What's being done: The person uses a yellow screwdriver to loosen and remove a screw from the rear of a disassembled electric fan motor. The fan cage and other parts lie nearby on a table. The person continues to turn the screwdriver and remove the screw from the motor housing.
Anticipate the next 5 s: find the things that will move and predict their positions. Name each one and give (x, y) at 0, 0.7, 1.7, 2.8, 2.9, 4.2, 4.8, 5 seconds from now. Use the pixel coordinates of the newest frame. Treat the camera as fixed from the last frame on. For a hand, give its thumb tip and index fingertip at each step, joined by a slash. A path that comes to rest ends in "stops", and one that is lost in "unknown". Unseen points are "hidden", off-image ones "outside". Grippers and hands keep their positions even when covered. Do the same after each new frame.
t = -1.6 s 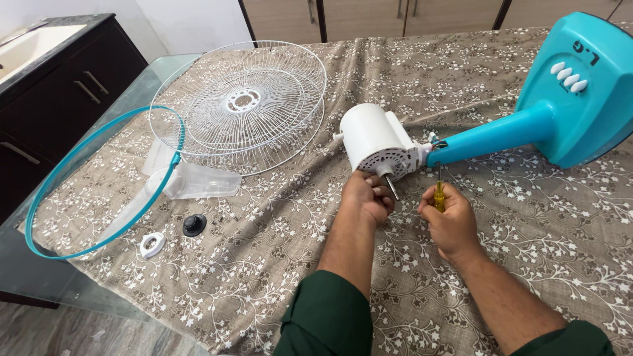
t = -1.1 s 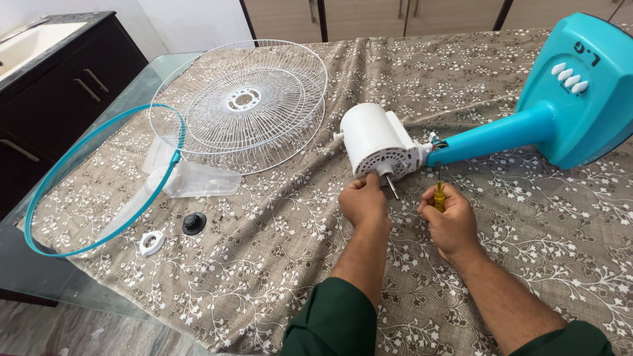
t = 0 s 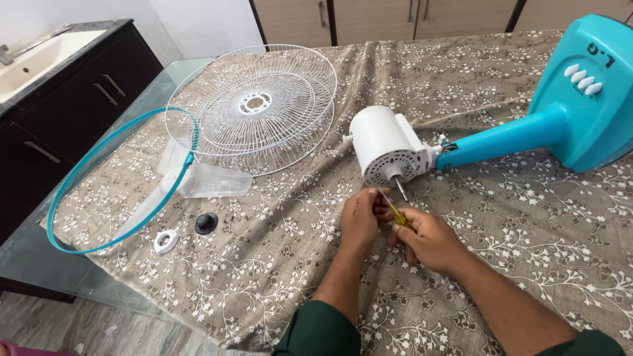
left hand: (371, 191)/(388, 193) (381, 192)/(385, 191) (389, 193)/(385, 194) (384, 190)/(390, 194) (389, 189)/(390, 191) (395, 195)/(389, 197) (393, 196)/(390, 192) (390, 196)/(387, 191)
right hand: (399, 228)/(389, 222) (397, 226)/(387, 214) (395, 230)/(394, 213) (394, 225)/(400, 212) (392, 226)/(399, 211) (390, 231)/(402, 210) (390, 233)/(400, 214) (391, 235)/(401, 215)

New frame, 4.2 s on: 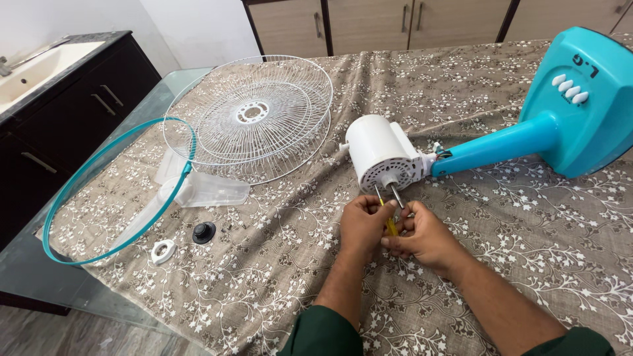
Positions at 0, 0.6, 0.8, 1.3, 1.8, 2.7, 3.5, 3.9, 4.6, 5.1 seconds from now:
left hand: (391, 203)/(386, 204) (389, 203)/(386, 199) (386, 204)/(383, 198) (380, 200)/(383, 197) (381, 203)/(380, 197) (375, 201)/(382, 196) (391, 204)/(388, 203) (388, 199)/(390, 207) (381, 200)/(386, 197) (380, 202)/(388, 203)
right hand: (386, 238)/(398, 217) (386, 240)/(397, 221) (388, 242)/(397, 223) (387, 237)/(395, 224) (386, 240)/(398, 224) (385, 244)/(394, 224) (386, 249)/(390, 228) (388, 245)/(390, 228) (391, 235)/(397, 221) (401, 222)/(389, 230)

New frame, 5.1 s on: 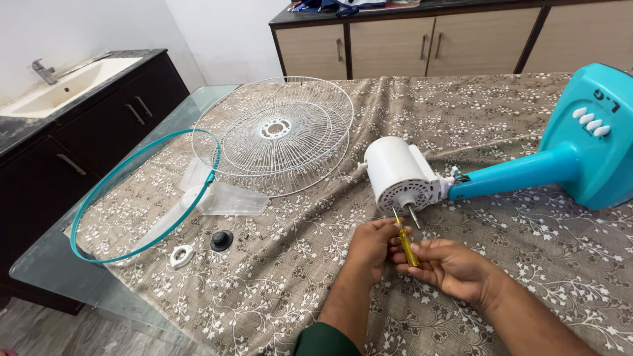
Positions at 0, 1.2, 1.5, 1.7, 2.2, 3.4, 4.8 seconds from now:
right hand: (419, 242)/(406, 250) (409, 251)/(402, 243) (405, 248)/(408, 239) (406, 247)/(405, 242) (410, 250)/(406, 242) stops

